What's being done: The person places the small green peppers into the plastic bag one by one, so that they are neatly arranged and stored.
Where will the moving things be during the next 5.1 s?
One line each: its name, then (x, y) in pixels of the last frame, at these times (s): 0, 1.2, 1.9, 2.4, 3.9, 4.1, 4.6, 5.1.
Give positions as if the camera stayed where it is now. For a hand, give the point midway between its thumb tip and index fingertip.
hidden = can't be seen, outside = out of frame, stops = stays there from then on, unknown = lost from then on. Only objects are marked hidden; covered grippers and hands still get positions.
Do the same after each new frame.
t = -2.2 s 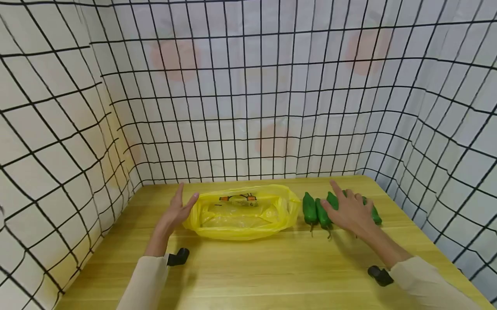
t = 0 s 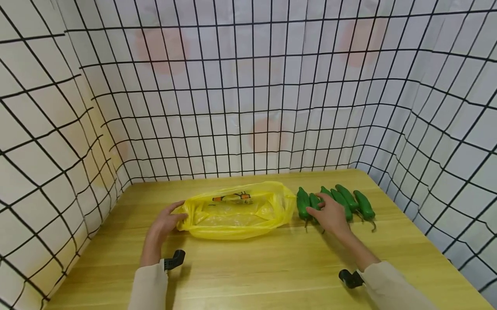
small green pepper: (364, 205) (364, 205) (364, 205) (363, 204) (341, 171) (326, 166) (274, 169) (234, 185)
right hand: (314, 200) (376, 192) (371, 203) (370, 204) (346, 175) (332, 170) (283, 176) (242, 190)

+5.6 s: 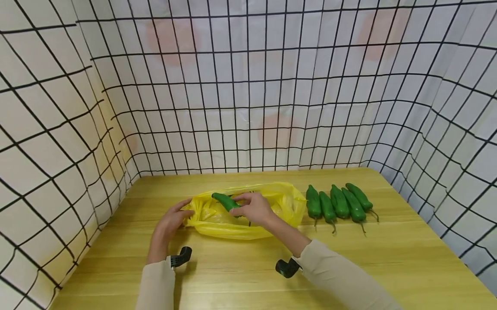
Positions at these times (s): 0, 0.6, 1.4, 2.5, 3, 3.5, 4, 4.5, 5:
left hand: (196, 204) (199, 203) (205, 201) (207, 203) (207, 202) (206, 202) (204, 203) (202, 199) (201, 197)
right hand: (235, 205) (233, 204) (226, 205) (225, 206) (224, 207) (226, 212) (242, 190) (279, 176) (314, 172)

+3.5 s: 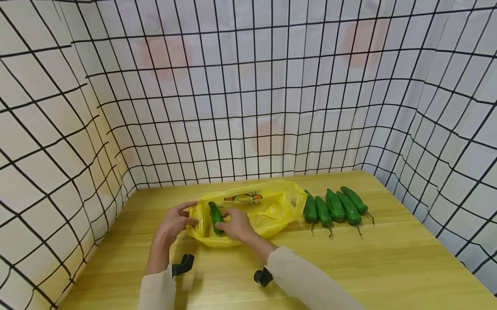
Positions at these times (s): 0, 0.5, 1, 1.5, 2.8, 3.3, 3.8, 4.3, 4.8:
right hand: (223, 220) (237, 197) (272, 182) (307, 177) (325, 183) (335, 183) (352, 182) (362, 187) (364, 192)

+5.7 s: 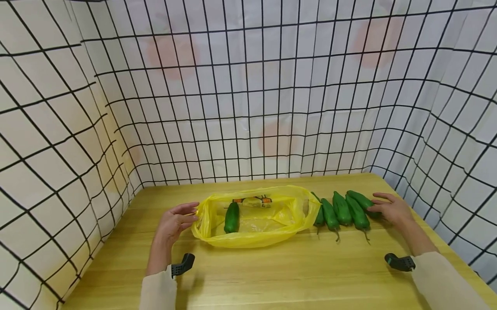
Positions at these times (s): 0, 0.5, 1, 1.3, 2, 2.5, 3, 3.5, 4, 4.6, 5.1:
small green pepper: (363, 202) (364, 194) (350, 184) (340, 180) (289, 175) (265, 203) (258, 210) (253, 210) (246, 218) (244, 219) (242, 218)
right hand: (372, 199) (372, 193) (360, 185) (349, 181) (299, 177) (274, 201) (264, 208) (258, 209) (249, 216) (247, 214) (246, 212)

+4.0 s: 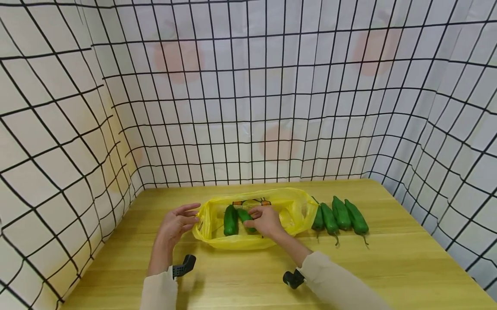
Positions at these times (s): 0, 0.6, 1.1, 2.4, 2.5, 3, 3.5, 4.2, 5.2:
right hand: (249, 218) (247, 216) (247, 215) (254, 207) (259, 203) (301, 185) (340, 190) (363, 210) (361, 215)

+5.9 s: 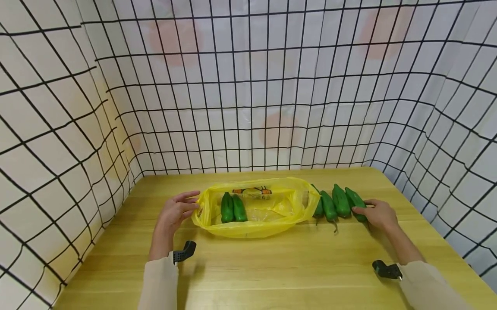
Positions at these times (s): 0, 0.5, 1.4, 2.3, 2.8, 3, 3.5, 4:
small green pepper: (357, 204) (359, 195) (311, 172) (259, 198) (259, 206) (258, 203) (255, 208) (251, 206)
right hand: (362, 203) (365, 194) (316, 174) (266, 199) (265, 206) (265, 207) (260, 204) (258, 207)

